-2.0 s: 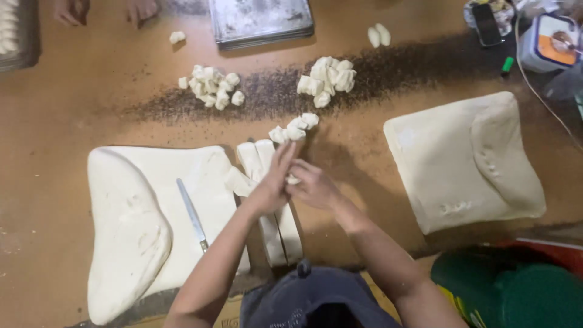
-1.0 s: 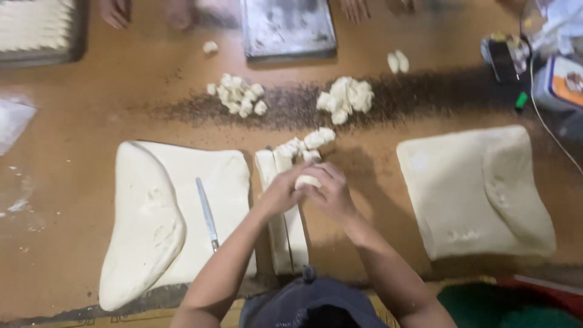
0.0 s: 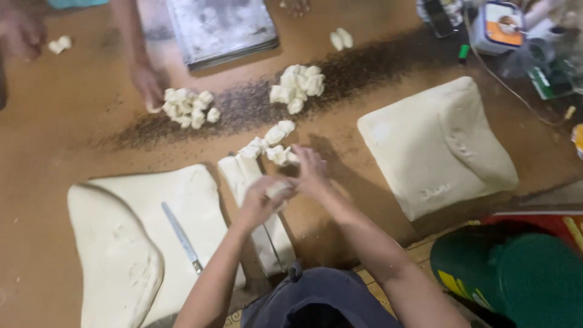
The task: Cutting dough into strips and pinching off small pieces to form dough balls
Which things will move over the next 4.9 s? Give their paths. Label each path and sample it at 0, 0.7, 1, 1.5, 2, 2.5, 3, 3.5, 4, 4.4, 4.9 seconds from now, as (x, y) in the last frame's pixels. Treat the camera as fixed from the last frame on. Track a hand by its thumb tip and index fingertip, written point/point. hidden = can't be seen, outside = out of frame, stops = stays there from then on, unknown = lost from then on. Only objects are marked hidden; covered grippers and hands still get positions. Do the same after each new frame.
dough strip: (277, 190) (266, 184) (256, 188) (276, 173) (286, 193) (289, 179) hidden hidden hidden hidden hidden
long dough strip: (258, 235) (258, 235) (258, 235) (258, 235) (258, 235) (258, 235) (258, 235) (258, 235) (246, 202) (238, 227) (278, 244)
cluster of dough pieces: (273, 143) (273, 143) (273, 143) (273, 143) (273, 143) (273, 143) (278, 140) (292, 57) (272, 58) stops
left hand: (293, 197)/(288, 177) (283, 197)/(268, 167) (247, 162)/(226, 148) (278, 179)/(280, 167) (296, 194)/(293, 193) (290, 192)/(285, 190) (264, 172)/(259, 150) (265, 96)/(252, 76) (285, 234)/(280, 212) (258, 256)/(235, 238) (220, 249)/(228, 239)
right hand: (282, 177)/(292, 150) (292, 175)/(300, 148) (256, 208)/(259, 167) (273, 182)/(272, 162) (281, 171)/(296, 154) (275, 180)/(281, 172) (290, 168)/(298, 128) (281, 90)/(320, 46) (218, 163)/(225, 146) (234, 239)/(234, 222) (349, 214)/(361, 207)

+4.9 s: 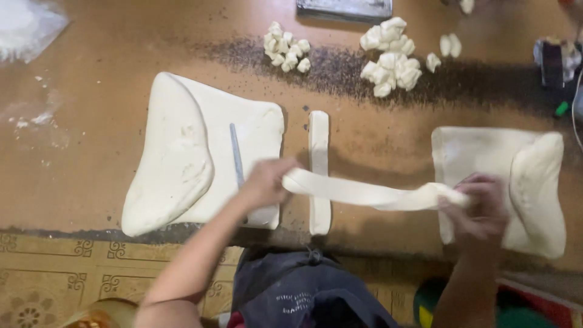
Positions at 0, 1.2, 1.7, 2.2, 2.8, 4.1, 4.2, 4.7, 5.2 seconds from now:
long dough strip: (369, 194) (286, 160) (300, 159) (300, 163) (285, 144) (278, 141) (278, 155) (282, 156) (298, 148)
left hand: (286, 184)/(299, 178) (352, 162)/(348, 151) (347, 177)/(355, 137) (344, 167)/(345, 165) (338, 153)/(342, 125) (325, 152)/(339, 121) (331, 153)/(332, 149) (315, 153)/(320, 119) (333, 165)/(326, 165)
right hand: (437, 198)/(456, 195) (335, 158)/(342, 143) (341, 162)/(357, 133) (344, 160)/(348, 152) (329, 145)/(332, 131) (322, 143)/(323, 138) (322, 141)/(325, 137) (316, 150)/(320, 146) (332, 138)/(341, 141)

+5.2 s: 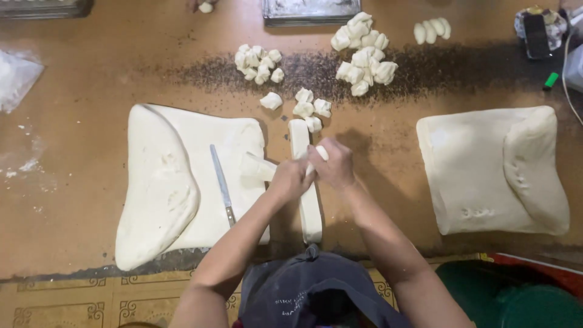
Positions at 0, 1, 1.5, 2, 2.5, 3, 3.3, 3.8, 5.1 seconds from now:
long dough strip: (271, 170) (302, 173) (307, 167) (312, 162) (301, 150) (320, 183) (304, 163) (333, 188) hidden
long dough strip: (308, 193) (308, 193) (308, 193) (308, 193) (308, 193) (308, 193) (308, 193) (308, 193) (304, 180)
left hand: (313, 180)/(307, 180) (293, 172)/(299, 130) (317, 178)/(314, 157) (315, 164)/(319, 154) (307, 179)/(314, 134) (329, 184)/(329, 183) (304, 167)/(309, 125) (339, 180)/(334, 185) (309, 215)/(304, 197)
right hand: (307, 153)/(318, 155) (293, 167)/(295, 152) (311, 161)/(329, 133) (300, 163)/(301, 152) (298, 166)/(311, 143) (311, 153)/(327, 145) (295, 161)/(301, 143) (313, 138)/(325, 137) (283, 135)/(290, 126)

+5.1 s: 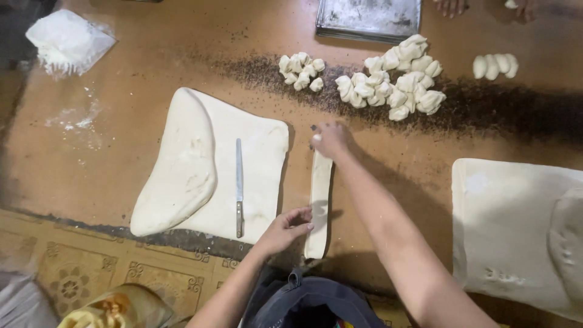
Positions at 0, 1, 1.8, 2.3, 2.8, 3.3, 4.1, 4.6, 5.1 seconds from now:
long dough strip: (320, 193) (284, 201) (273, 175) (286, 181) (277, 179) (292, 175) (282, 169) (278, 177) (284, 178)
pile of small dough balls: (302, 71) (302, 71) (302, 71) (302, 71) (302, 71) (300, 71) (302, 76) (399, 79) (529, 83)
small dough piece: hidden hidden hidden (332, 135) (337, 134) (335, 102) stops
left hand: (312, 230)/(313, 210) (321, 234)/(328, 206) (321, 162)/(319, 161) (316, 162)/(317, 156) (323, 161)/(322, 159) (289, 99)/(285, 84) (288, 124)/(288, 115) (269, 158)/(266, 155) (295, 175)/(293, 157)
right hand: (308, 143)/(318, 136) (312, 194)/(314, 203) (305, 145)/(313, 140) (319, 134)/(331, 126) (319, 134)/(334, 128) (294, 98)/(306, 64) (300, 80)/(306, 66) unknown

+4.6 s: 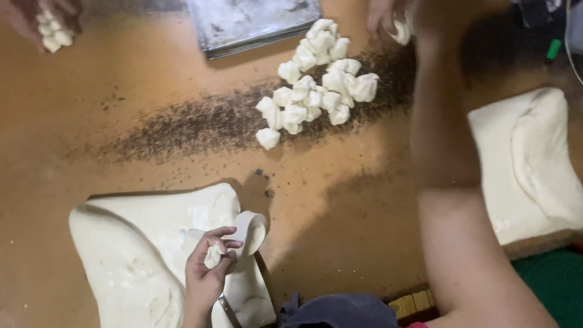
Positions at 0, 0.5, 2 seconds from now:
long dough strip: (248, 232) (269, 242) (224, 282)
pile of small dough balls: (322, 66) (454, 21) (454, 21)
left hand: (230, 252)/(225, 255) (269, 265)/(257, 252) (278, 280)/(267, 252)

